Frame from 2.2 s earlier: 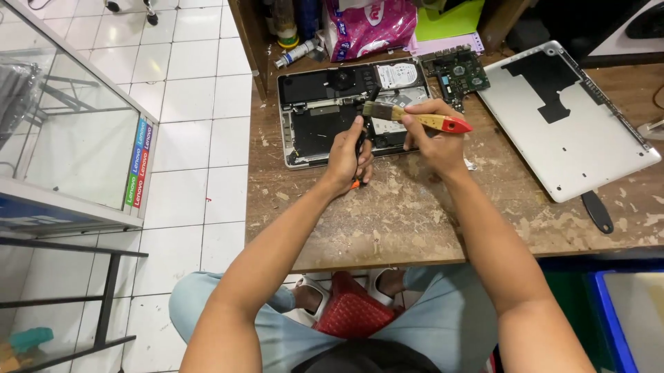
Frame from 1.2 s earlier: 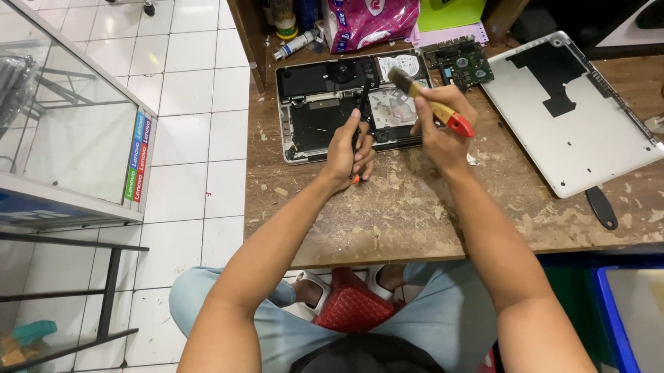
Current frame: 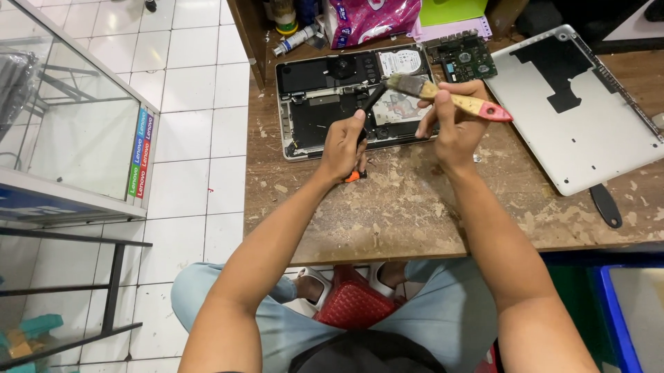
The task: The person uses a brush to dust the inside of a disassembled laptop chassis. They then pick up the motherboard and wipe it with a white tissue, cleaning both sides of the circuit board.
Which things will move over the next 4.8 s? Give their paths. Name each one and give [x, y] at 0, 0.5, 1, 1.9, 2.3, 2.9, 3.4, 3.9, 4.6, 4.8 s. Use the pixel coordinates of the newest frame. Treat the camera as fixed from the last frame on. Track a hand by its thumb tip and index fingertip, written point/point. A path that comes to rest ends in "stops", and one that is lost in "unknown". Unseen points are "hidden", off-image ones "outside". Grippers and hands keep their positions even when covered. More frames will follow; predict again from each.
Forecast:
paintbrush with red-tipped wooden handle: [448, 98] [469, 90] [472, 89] [477, 96] [433, 107] [412, 120] [410, 126] [421, 117] [421, 118] [443, 103]
black curved laptop heatsink: [364, 112] [368, 114] [365, 115] [373, 122] [369, 123] [374, 117] stops
left hand: [360, 113]/[360, 149] [367, 119]/[356, 150] [364, 118]/[352, 146] [383, 127]/[376, 112] [374, 126]/[368, 120] [368, 127]/[364, 122] [368, 129]/[365, 124] [373, 125]/[364, 120] [377, 125]/[369, 122] [375, 122]/[371, 127]
right hand: [443, 91]/[442, 87] [458, 79]/[462, 92] [458, 78]/[462, 90] [471, 81]/[462, 95] [410, 98]/[415, 104] [388, 114]/[392, 119] [384, 123]/[392, 128] [401, 107]/[405, 115] [400, 109]/[404, 116] [428, 93]/[427, 97]

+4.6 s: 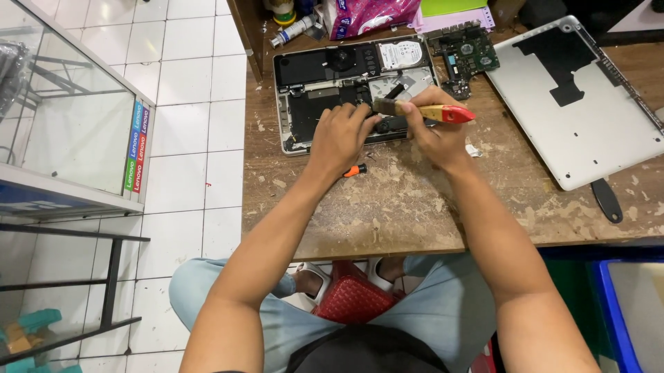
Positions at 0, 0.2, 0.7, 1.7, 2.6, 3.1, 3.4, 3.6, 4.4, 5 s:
paintbrush with red-tipped wooden handle: [423, 111] [446, 95] [438, 101] [432, 108] [498, 74] [473, 84] [480, 82] [485, 80] [510, 71] [520, 84]
black curved laptop heatsink: [378, 108] [373, 109] [372, 105] [362, 98] [313, 93] [325, 100] [323, 84] [330, 80] [363, 96] [363, 98]
green laptop motherboard: [464, 55] [464, 55] [464, 55] [464, 55] [464, 55] [464, 55] [464, 55] [464, 58] [481, 52] [504, 42]
left hand: [378, 119]/[369, 115] [376, 116]/[371, 121] [367, 109]/[376, 121] [353, 99]/[374, 114] [318, 91]/[308, 82] [322, 99]/[312, 83] [322, 94]/[311, 80] [331, 90]/[320, 73] [365, 105]/[358, 87] [361, 106]/[355, 88]
right hand: [401, 102]/[406, 109] [430, 85]/[429, 90] [423, 90]/[425, 92] [416, 101]/[419, 101] [475, 78]/[477, 77] [446, 98]/[472, 81] [457, 93]/[464, 92] [465, 91]/[467, 87] [482, 77]/[482, 76] [487, 83]/[487, 82]

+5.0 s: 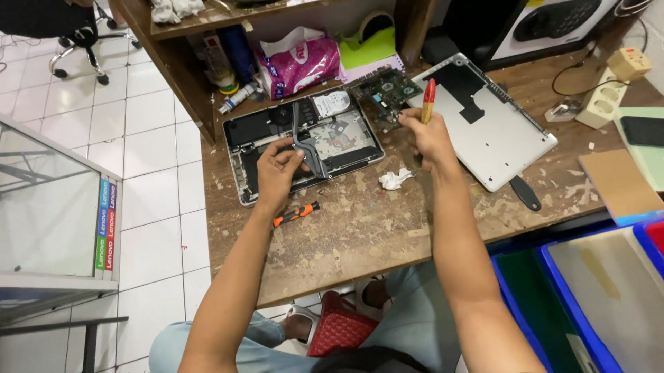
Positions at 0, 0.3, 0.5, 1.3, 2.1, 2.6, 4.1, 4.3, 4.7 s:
paintbrush with red-tipped wooden handle: [426, 114] [447, 162] [457, 217] [498, 304] [505, 295] [451, 250] [431, 156] [425, 158] [434, 164]
black curved laptop heatsink: [303, 145] [304, 148] [313, 153] [428, 122] [443, 124] stops
green laptop motherboard: [387, 92] [400, 123] [406, 169] [454, 236] [455, 225] [404, 190] [335, 203] [336, 204] [337, 211]
left hand: [302, 152]/[295, 138] [305, 154]/[297, 141] [315, 157]/[304, 142] [432, 128]/[425, 113] [408, 134]/[415, 130] [316, 171]/[326, 163] [323, 192]/[313, 181] stops
right hand: [401, 117]/[402, 116] [419, 159]/[416, 152] [429, 212]/[423, 201] [476, 300]/[470, 288] [479, 289]/[474, 274] [422, 243]/[414, 231] [416, 163]/[419, 150] [415, 163]/[414, 150] [380, 192]/[383, 187]

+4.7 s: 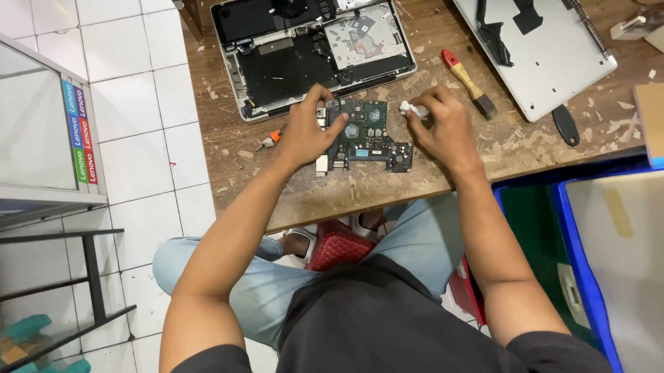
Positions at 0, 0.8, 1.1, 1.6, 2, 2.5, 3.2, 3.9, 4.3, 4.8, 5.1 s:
crumpled white tissue: [411, 108] [399, 117] [389, 106] [391, 106] [388, 103] [388, 101] [386, 103] [392, 99] [413, 110] [407, 115] [409, 118]
left hand: [343, 115]/[333, 101] [352, 120]/[342, 107] [353, 124]/[345, 109] [352, 126]/[344, 109] [357, 123]/[346, 109] [359, 123]/[348, 110] [355, 121]/[347, 107] [351, 122]/[345, 107] [354, 121]/[346, 109] [354, 121]/[345, 108] [365, 117]/[362, 102]
right hand: [408, 114]/[412, 109] [394, 119]/[392, 114] [376, 112]/[375, 109] [381, 114]/[378, 113] [384, 110]/[376, 110] [382, 111]/[376, 106] [378, 114]/[375, 110] [382, 101]/[379, 99] [403, 110]/[402, 103] [396, 113]/[396, 108] [397, 117]/[395, 111]

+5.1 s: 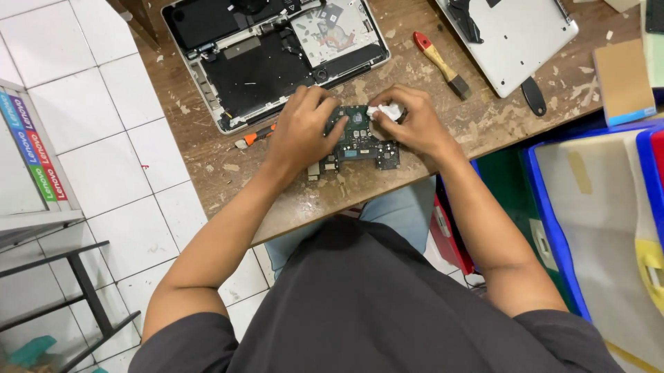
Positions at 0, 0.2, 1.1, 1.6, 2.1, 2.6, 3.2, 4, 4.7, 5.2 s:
crumpled white tissue: [386, 111] [380, 113] [366, 122] [388, 107] [365, 111] [364, 110] [409, 91] [399, 99] [389, 107] [369, 121]
left hand: [343, 118]/[339, 105] [349, 131]/[349, 107] [349, 131]/[348, 113] [348, 128]/[347, 112] [349, 130]/[347, 100] [348, 132]/[345, 90] [346, 131]/[342, 85] [346, 128]/[343, 89] stops
right hand: [374, 115]/[371, 108] [369, 116]/[366, 112] [369, 124]/[357, 125] [372, 108]/[374, 99] [366, 112]/[360, 111] [358, 114]/[351, 113] [414, 87]/[415, 76] [400, 98]/[408, 109] [382, 113]/[377, 98] [369, 127]/[363, 127]

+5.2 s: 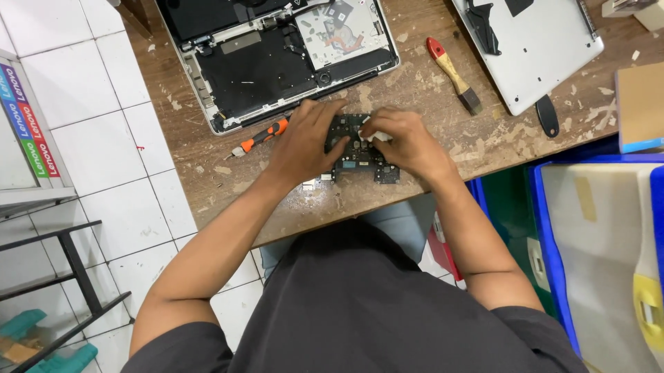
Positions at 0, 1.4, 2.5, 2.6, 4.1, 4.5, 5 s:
crumpled white tissue: [371, 133] [408, 118] [368, 133] [367, 132] [364, 141] [405, 112] [418, 121]
left hand: [344, 140]/[347, 102] [338, 135]/[346, 109] [355, 139]/[346, 100] [355, 139]/[347, 101] [356, 151]/[350, 100] [354, 149]/[350, 104] [353, 147]/[354, 125]
right hand: [371, 138]/[364, 139] [399, 120]/[406, 112] [351, 143]/[353, 130] [350, 141]/[353, 129] [364, 135]/[356, 138] [398, 106]/[397, 103] [419, 114]/[418, 104]

